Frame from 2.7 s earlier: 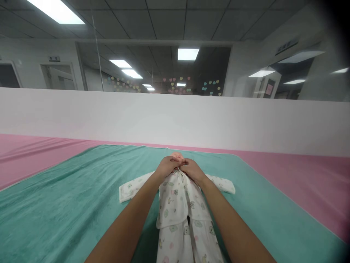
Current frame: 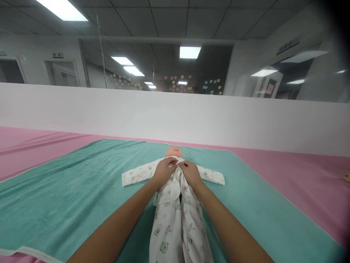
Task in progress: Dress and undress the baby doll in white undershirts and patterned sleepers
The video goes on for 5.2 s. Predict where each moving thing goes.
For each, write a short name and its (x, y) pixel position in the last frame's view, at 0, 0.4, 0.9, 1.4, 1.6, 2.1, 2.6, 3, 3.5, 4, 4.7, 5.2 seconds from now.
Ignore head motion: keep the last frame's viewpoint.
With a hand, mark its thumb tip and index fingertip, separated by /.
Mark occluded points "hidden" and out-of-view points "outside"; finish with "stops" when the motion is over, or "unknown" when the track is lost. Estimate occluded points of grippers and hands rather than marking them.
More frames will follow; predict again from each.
left hand: (177, 165)/(178, 163) (176, 164)/(176, 163) (176, 164)/(176, 165) (175, 164)/(176, 165) (175, 165)/(177, 165) (175, 165)/(176, 165) (175, 169)/(178, 165) (175, 165)/(175, 164) (176, 164)/(172, 163) (177, 165)/(172, 164) (172, 167)/(176, 166) (170, 167)/(176, 167)
right hand: (181, 163)/(180, 168) (181, 164)/(180, 167) (183, 165)/(179, 166) (182, 167)/(179, 164) (181, 169)/(179, 164) (180, 170)/(179, 163) (179, 171)/(177, 162) (179, 171)/(179, 162) (178, 169)/(179, 163) (178, 170)/(178, 166) (181, 170)/(175, 167) (186, 169)/(184, 162)

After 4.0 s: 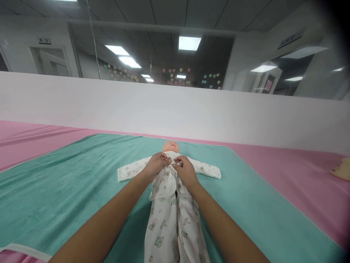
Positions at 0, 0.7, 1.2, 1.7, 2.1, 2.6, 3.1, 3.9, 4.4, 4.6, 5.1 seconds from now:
left hand: (173, 160)/(168, 159) (168, 162)/(172, 161) (166, 162)/(172, 162) (165, 162)/(171, 160) (167, 163)/(176, 161) (166, 164)/(174, 158) (166, 163)/(171, 154) (166, 164)/(171, 152) (166, 164)/(171, 151) (165, 163)/(170, 153) (164, 166)/(169, 166)
right hand: (174, 165)/(175, 161) (177, 165)/(171, 162) (182, 164)/(181, 157) (212, 165)/(218, 169) (214, 166)/(215, 167) (215, 164)/(216, 166) (187, 165)/(182, 158) (182, 162)/(172, 155) (183, 163)/(174, 155) (186, 163)/(179, 158) (183, 167)/(183, 172)

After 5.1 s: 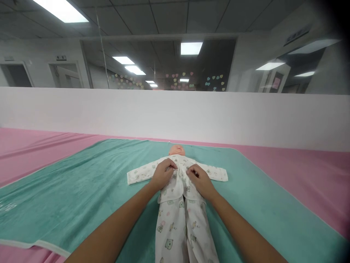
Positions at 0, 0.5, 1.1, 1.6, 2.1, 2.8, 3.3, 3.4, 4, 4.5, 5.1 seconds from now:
left hand: (172, 169)/(177, 169) (181, 175)/(176, 178) (179, 174)/(180, 176) (179, 175)/(176, 180) (179, 180)/(176, 179) (181, 176)/(180, 180) (177, 179)/(178, 182) stops
right hand: (190, 171)/(191, 175) (186, 180)/(189, 180) (190, 179)/(189, 180) stops

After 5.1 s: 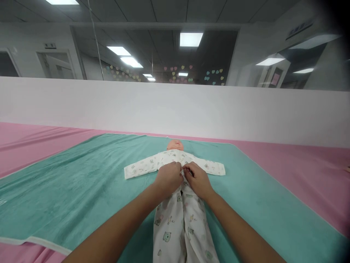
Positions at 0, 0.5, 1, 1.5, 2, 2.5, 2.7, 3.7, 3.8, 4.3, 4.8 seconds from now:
left hand: (177, 174)/(178, 175) (177, 173)/(181, 171) (178, 172)/(183, 171) (180, 172)/(182, 173) (179, 169)/(183, 168) (183, 169)/(182, 170) (184, 170)/(183, 168) (181, 169)/(181, 170) (182, 169)/(181, 169) (185, 168)/(183, 172) (183, 167)/(179, 171)

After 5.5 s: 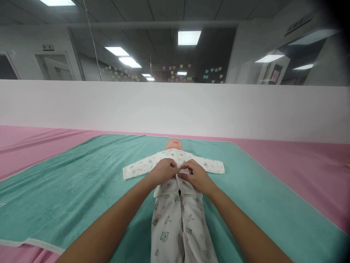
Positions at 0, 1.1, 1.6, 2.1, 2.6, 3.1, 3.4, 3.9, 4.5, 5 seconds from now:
left hand: (178, 171)/(174, 173) (180, 167)/(177, 164) (180, 165)/(178, 166) (179, 166)/(179, 166) (179, 168)/(179, 168) (177, 169)/(178, 171) (178, 167)/(179, 167) stops

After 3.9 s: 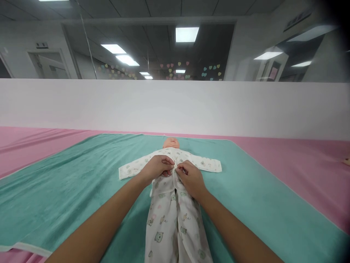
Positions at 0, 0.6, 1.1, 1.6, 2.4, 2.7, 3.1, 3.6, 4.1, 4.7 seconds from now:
left hand: (176, 166)/(174, 166) (175, 166)/(173, 165) (174, 165)/(173, 164) (174, 167)/(175, 168) (177, 167)/(175, 169) (178, 169)/(176, 169) (173, 169)/(172, 169) (170, 169)/(172, 166) (169, 165)/(173, 164) (152, 158)/(153, 156)
right hand: (180, 169)/(178, 173) (180, 169)/(178, 172) (180, 169)/(178, 173) (180, 171)/(178, 174) (180, 170)/(180, 173) (179, 170)/(179, 172) (180, 169)/(178, 171) (181, 169)/(180, 170) (196, 160)/(194, 161) (217, 161)/(218, 162)

